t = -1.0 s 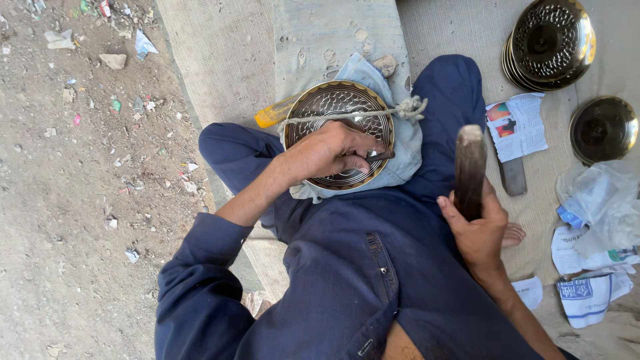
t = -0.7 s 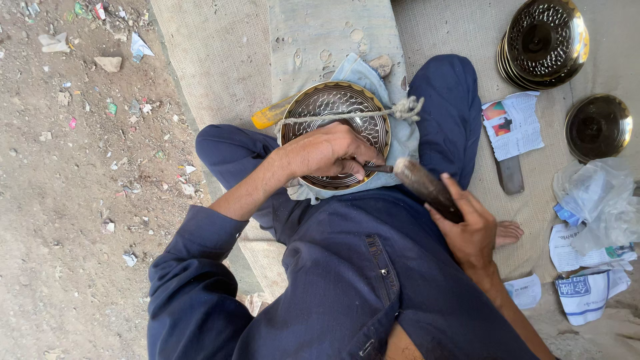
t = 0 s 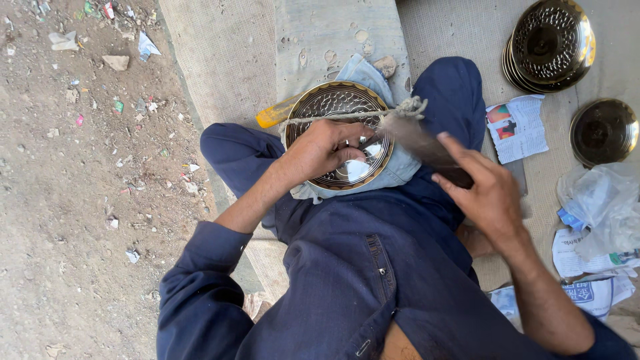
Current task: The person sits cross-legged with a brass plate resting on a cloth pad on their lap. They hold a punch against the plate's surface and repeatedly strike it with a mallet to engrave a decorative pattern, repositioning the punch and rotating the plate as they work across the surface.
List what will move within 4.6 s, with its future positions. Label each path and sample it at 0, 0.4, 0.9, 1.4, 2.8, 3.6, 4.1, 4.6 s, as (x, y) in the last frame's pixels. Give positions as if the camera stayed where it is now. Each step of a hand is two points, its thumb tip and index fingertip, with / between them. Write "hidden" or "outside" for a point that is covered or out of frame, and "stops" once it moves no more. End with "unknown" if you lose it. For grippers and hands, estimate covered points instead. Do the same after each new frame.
dark wooden stick mallet: (435, 154) (420, 105) (427, 69) (419, 72) (442, 69) (471, 80) (460, 117) (438, 184)
small dark metal punch: (362, 143) (347, 131) (326, 133) (324, 139) (335, 136) (345, 129) (366, 132) (381, 151)
left hand: (364, 160)/(372, 134) (354, 147)/(348, 120) (342, 141)/(323, 126) (339, 144)/(318, 128) (350, 141)/(328, 123) (359, 139)/(339, 114) (373, 148)/(375, 114) (376, 166)/(397, 143)
right hand: (436, 174)/(457, 128) (422, 131)/(413, 74) (405, 103)/(367, 64) (389, 106)/(349, 59) (410, 105)/(373, 57) (432, 116)/(397, 63) (453, 166)/(456, 106) (435, 211)/(464, 168)

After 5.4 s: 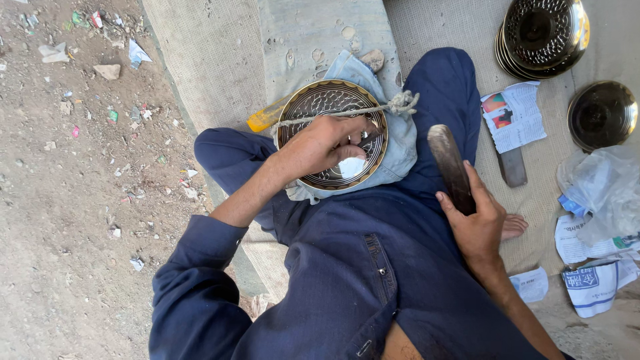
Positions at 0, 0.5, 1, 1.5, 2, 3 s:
dark wooden stick mallet: (453, 173) (439, 118) (431, 112) (404, 68) (424, 68) (431, 62)
small dark metal punch: (366, 133) (358, 133) (343, 131) (343, 129) (318, 139) (333, 135)
left hand: (366, 159)/(376, 133) (362, 151)/(366, 120) (352, 146)/(341, 118) (352, 146)/(338, 116) (337, 146)/(316, 135) (348, 141)/(324, 121)
right hand: (438, 195)/(467, 159) (432, 153)/(451, 102) (438, 137)/(444, 83) (411, 113)/(393, 62) (384, 110)/(346, 74) (400, 104)/(367, 59)

